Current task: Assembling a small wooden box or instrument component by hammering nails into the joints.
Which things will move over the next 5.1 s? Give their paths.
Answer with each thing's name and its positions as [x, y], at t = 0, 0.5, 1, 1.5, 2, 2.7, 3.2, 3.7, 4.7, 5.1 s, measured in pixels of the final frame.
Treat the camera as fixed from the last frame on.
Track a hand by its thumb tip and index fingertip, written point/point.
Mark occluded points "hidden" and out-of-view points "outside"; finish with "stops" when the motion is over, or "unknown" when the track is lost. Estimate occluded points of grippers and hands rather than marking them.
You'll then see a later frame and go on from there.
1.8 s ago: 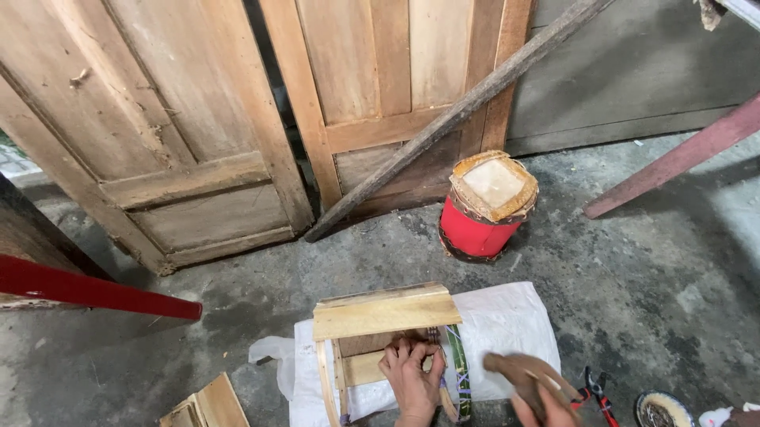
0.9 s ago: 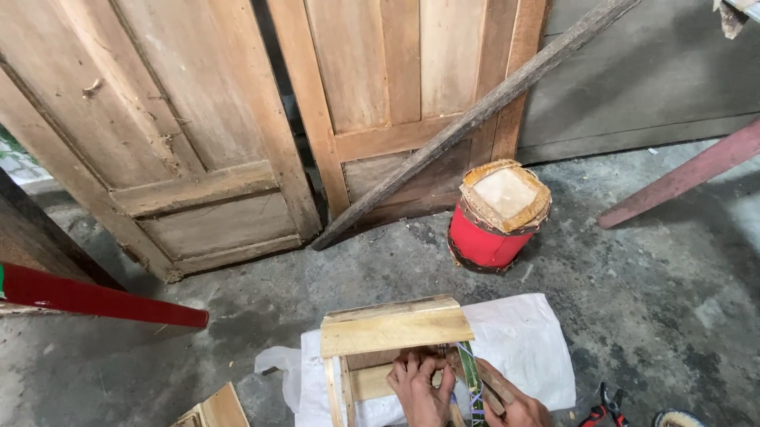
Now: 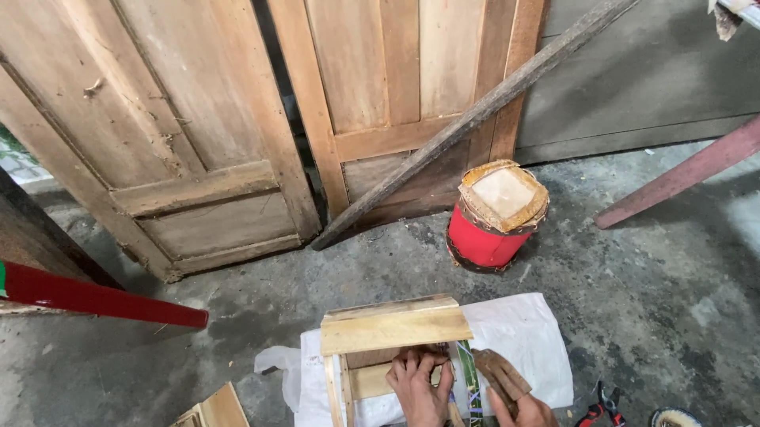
hammer: [499, 380] [473, 378] [483, 377] [470, 380] [470, 383] [484, 386] [469, 384] [466, 382] [471, 385] [501, 396]
right hand: [492, 397]/[496, 384] [477, 396]/[471, 357] [484, 399]/[478, 353] [496, 408]/[479, 365] [491, 406]/[478, 367] [492, 408]/[480, 363] [482, 409]/[475, 379] [482, 404]/[475, 366] [483, 401]/[476, 371] [484, 405]/[481, 379]

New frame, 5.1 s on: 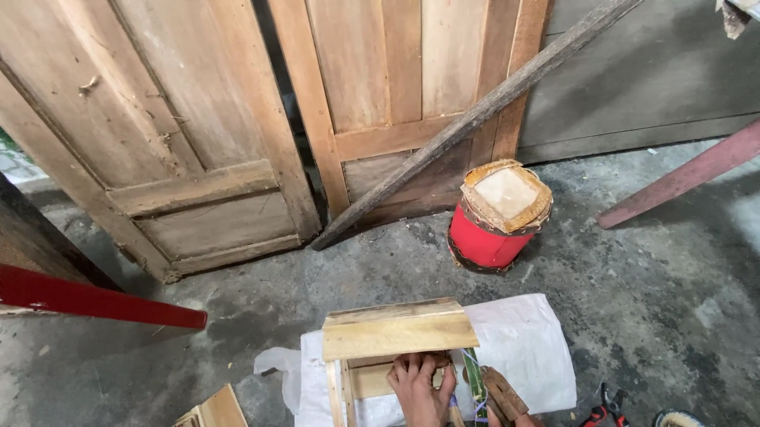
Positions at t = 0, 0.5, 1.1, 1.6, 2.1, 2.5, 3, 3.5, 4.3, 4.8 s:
hammer: [502, 396] [501, 396] [498, 386] [489, 379] [473, 383] [470, 380] [470, 383] [470, 381] [480, 385] [472, 379]
left hand: [452, 374]/[445, 365] [454, 374]/[446, 369] [450, 378]/[446, 373] [452, 390]/[446, 370] stops
right hand: [485, 405]/[481, 378] [483, 412]/[482, 381] [485, 403]/[489, 369] [487, 401]/[482, 359] [495, 402]/[479, 365] [493, 405]/[480, 365] [493, 404]/[479, 364] [493, 403]/[480, 367] [490, 404]/[477, 365] [486, 399]/[468, 368]

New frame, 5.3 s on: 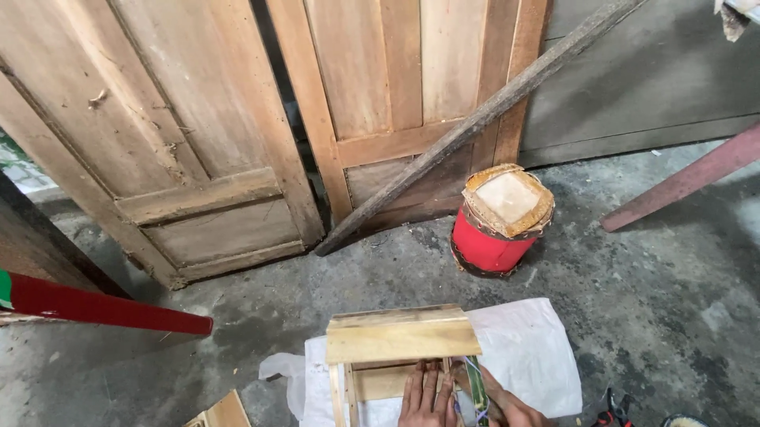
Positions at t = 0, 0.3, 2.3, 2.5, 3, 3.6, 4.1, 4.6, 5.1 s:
left hand: [456, 402]/[452, 379] [453, 402]/[451, 378] [452, 403]/[446, 379] [455, 401]/[444, 380] [446, 403]/[443, 383] [339, 407]/[336, 392] [356, 389]/[353, 379] [356, 388]/[355, 378] [352, 375]/[352, 365]
right hand: [490, 411]/[478, 375] [489, 413]/[480, 374] [491, 414]/[489, 395] [457, 390]/[464, 373] [454, 391]/[465, 369] [455, 386]/[466, 368] [451, 390]/[463, 368] [455, 388]/[465, 366] [448, 388]/[463, 364]

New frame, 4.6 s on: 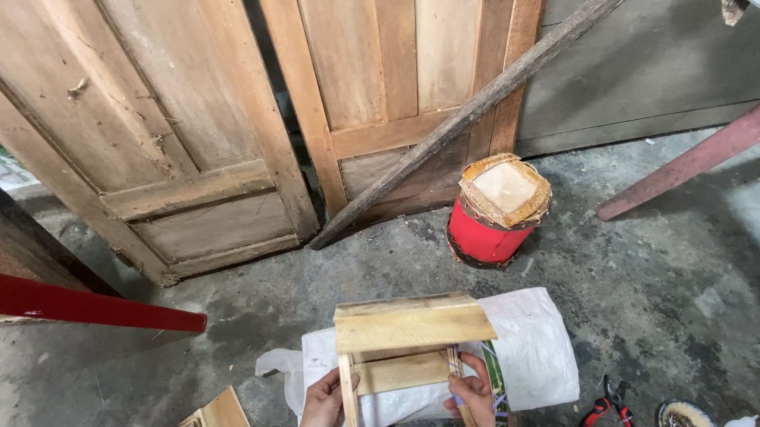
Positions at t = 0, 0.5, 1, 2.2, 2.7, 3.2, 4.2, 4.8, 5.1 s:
wooden slatted drum frame with hoops: [416, 359] [414, 352] [395, 349] [443, 335] [449, 338] [371, 347] [358, 354] [406, 350] [406, 349]
left hand: [354, 380]/[353, 370] [350, 367]/[349, 357] [348, 367]/[351, 363] [324, 395]/[329, 384] [371, 426]/[378, 413] [419, 400]/[417, 365] [430, 413]/[416, 374] [448, 409]/[445, 403] outside/[333, 426]
right hand: [452, 378]/[462, 356] [446, 378]/[461, 354] [444, 374]/[460, 362] [475, 363]/[486, 357] [479, 369]/[489, 365] [427, 370]/[431, 359] [427, 378]/[426, 362] [449, 380]/[461, 361] [449, 380]/[459, 350]

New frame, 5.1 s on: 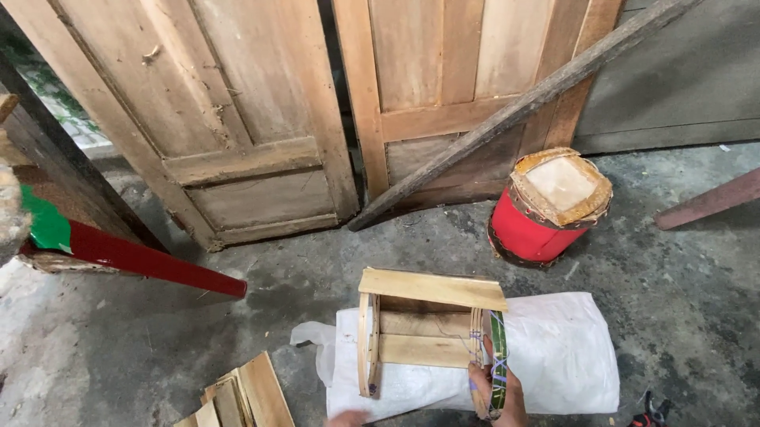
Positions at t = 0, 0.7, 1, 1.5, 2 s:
left hand: [349, 402]/[353, 400] [379, 356]/[375, 350] [378, 355]/[377, 349] [371, 352]/[371, 334] [459, 394]/[458, 380]

